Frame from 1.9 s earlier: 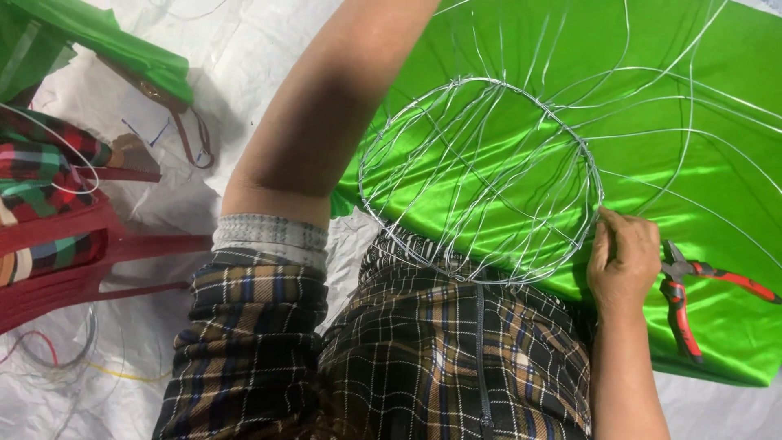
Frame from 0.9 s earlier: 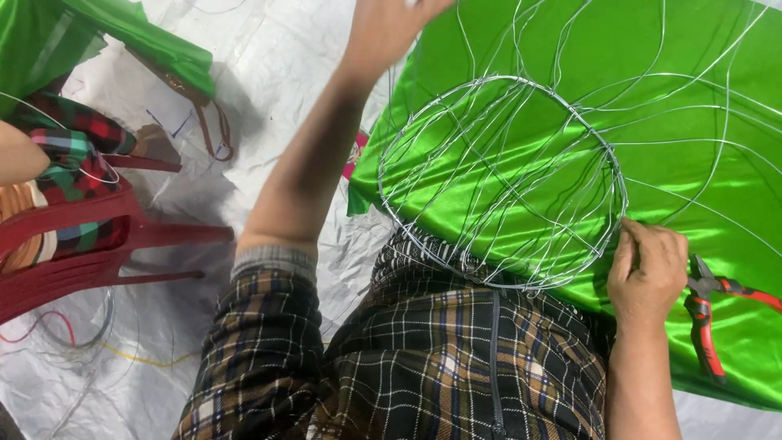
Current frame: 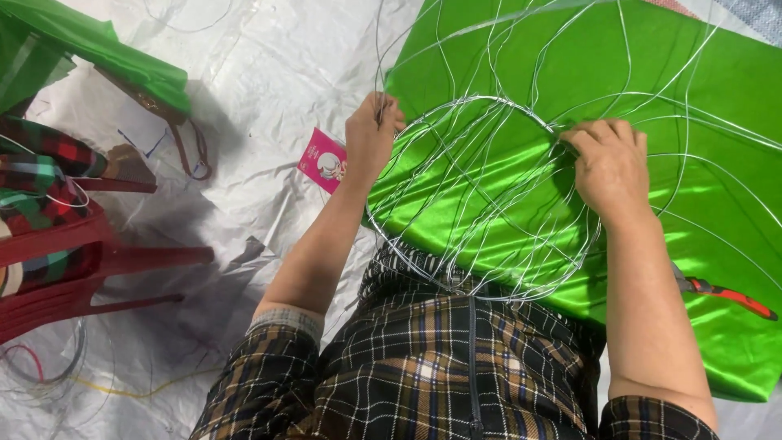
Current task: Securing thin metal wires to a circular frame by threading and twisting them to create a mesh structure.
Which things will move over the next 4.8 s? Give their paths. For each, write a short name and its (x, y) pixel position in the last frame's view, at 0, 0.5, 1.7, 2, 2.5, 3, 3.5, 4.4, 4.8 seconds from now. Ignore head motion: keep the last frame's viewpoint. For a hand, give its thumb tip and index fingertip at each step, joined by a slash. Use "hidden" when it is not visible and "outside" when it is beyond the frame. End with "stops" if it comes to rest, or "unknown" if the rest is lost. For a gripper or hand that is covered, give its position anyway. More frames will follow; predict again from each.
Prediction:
right hand: (586, 153)/(562, 136) (585, 141)/(563, 118) (573, 133)/(561, 102) (549, 120)/(538, 112) (529, 87)/(545, 74) (545, 77)/(552, 71) (554, 82)/(555, 70) (568, 114)/(554, 102) (603, 119)/(579, 98)

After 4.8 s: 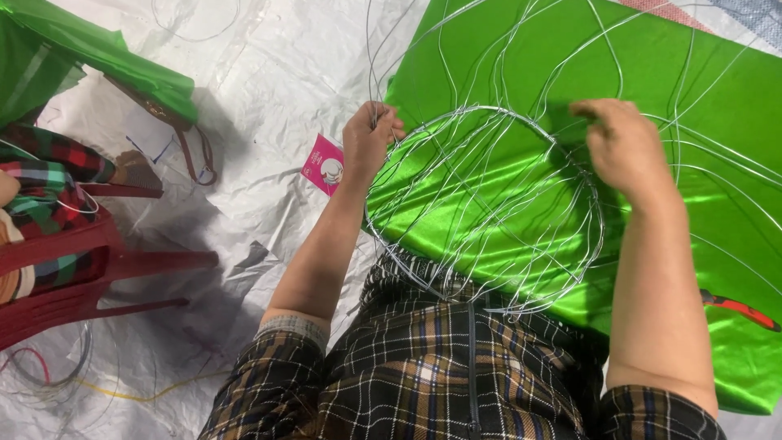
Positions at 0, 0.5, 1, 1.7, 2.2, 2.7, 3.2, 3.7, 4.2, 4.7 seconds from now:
round wire frame with mesh strands: (484, 209) (479, 209) (478, 208) (484, 210) (481, 210) (480, 207) (479, 209) (495, 195) (490, 197) (483, 200)
left hand: (390, 112)/(396, 116) (351, 93)/(371, 101) (369, 107)/(369, 105) (324, 87)/(338, 85) (341, 109)/(338, 110) (351, 151)/(357, 148) (342, 164)/(352, 156) (329, 203)/(329, 196) (387, 249)/(390, 249) (344, 246)/(349, 248)
right hand: (597, 129)/(573, 108) (588, 257)/(590, 235) (546, 272)/(551, 250) (575, 260)/(577, 246) (574, 260)/(574, 246) (580, 249)/(582, 238) (580, 245)/(583, 248) stops

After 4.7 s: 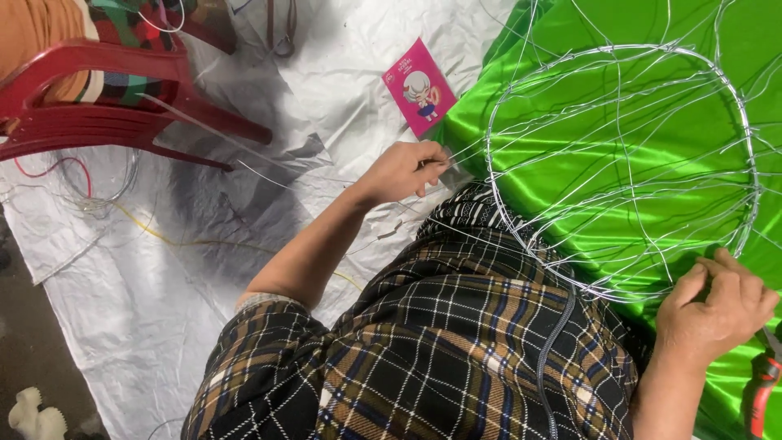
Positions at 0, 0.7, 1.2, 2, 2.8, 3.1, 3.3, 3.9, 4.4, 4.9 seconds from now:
round wire frame with mesh strands: (621, 172) (623, 172) (622, 173) (627, 166) (625, 148) (625, 149) (625, 147) (613, 154) (617, 153) (613, 148)
left hand: (441, 167)/(444, 172) (465, 153)/(462, 160) (468, 149)/(457, 158) (480, 135)/(457, 152) (487, 100)/(463, 104) (468, 113)/(468, 101) (470, 153)/(465, 161) (486, 234)/(484, 195) (452, 186)/(395, 120) (414, 105)/(415, 82)
right hand: (707, 265)/(701, 262) (704, 263)/(701, 261) (706, 263)/(703, 262) (704, 259)/(704, 259) (607, 291)/(674, 228) (605, 291)/(671, 229) (605, 289)/(672, 228) (600, 285)/(665, 229) (600, 283)/(664, 227) (701, 290)/outside

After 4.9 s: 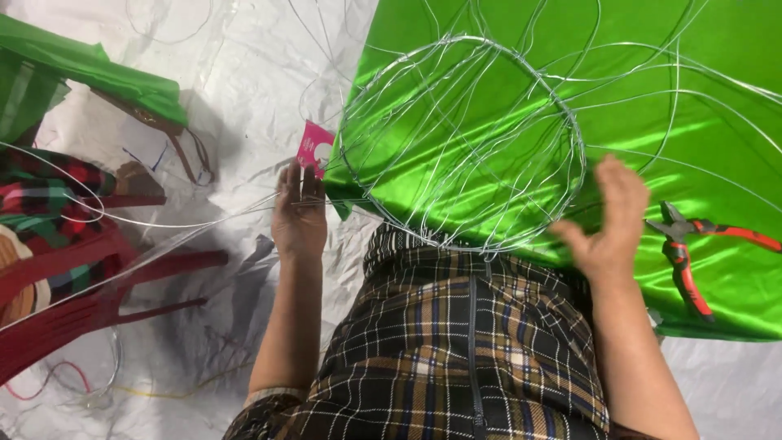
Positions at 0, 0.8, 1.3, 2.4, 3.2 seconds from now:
round wire frame with mesh strands: (459, 144) (459, 155) (460, 154) (463, 157) (462, 161)
left hand: (289, 189)/(284, 170) (361, 178)/(340, 156) (357, 167)/(343, 154) stops
right hand: (556, 227)/(599, 165) (599, 172)/(600, 157) (600, 127)/(592, 109) (594, 127)/(566, 110) (715, 133)/(717, 103)

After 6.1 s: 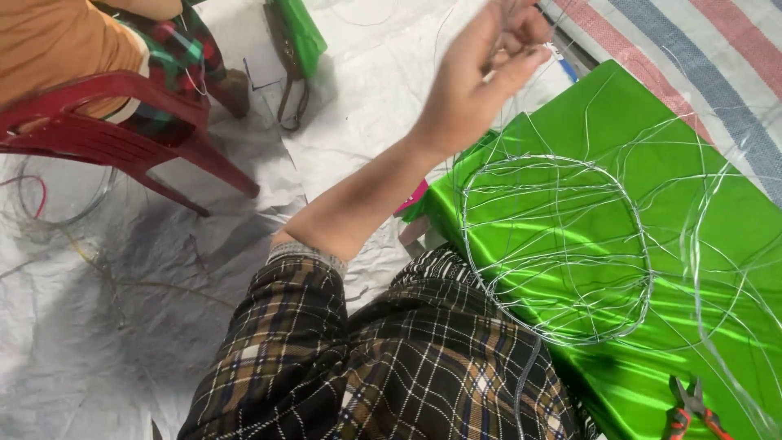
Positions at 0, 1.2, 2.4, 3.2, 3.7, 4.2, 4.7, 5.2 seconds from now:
plain twisted wire ring: hidden (596, 187) (685, 245) (678, 339) (620, 215) (585, 224) (626, 199) (618, 199)
left hand: (536, 58)/outside (488, 141)/(498, 137) (446, 143)/(460, 145) (460, 161)/(472, 160) (460, 156)/(464, 155) (481, 151)/(483, 152) (480, 169)/(514, 132) (487, 151)/(498, 133)

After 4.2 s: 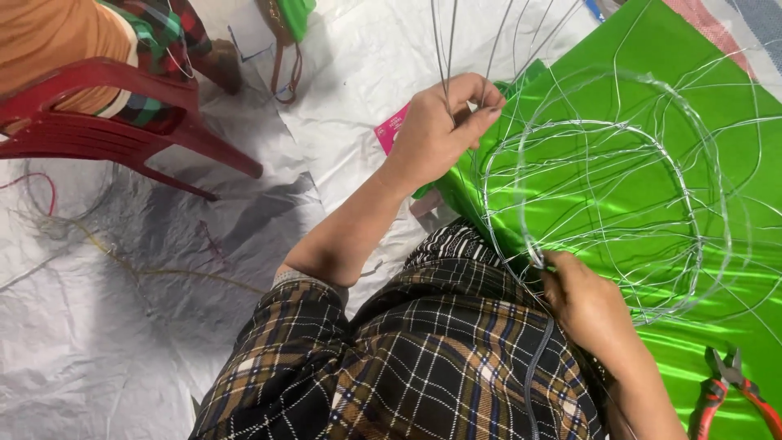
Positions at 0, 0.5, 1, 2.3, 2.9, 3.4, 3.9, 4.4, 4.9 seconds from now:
plain twisted wire ring: (623, 196) (679, 164) (672, 166) (664, 171) (659, 173) (658, 171) (660, 179) (662, 183) (655, 183)
left hand: (495, 112)/(497, 114) (493, 134)/(534, 85) (501, 110)/(514, 87) (572, 136)/(573, 145) (568, 132)/(600, 131) (578, 164)/(562, 79) (526, 201)/(529, 203) (503, 197)/(512, 199) (502, 194)/(509, 201)
right hand: (545, 278)/(545, 255) (599, 283)/(591, 269) (591, 287)/(583, 274) (649, 298)/(637, 282) (641, 293)/(628, 279) (641, 290)/(627, 276) (640, 290)/(631, 277) (637, 287)/(625, 274) (623, 284)/(611, 274)

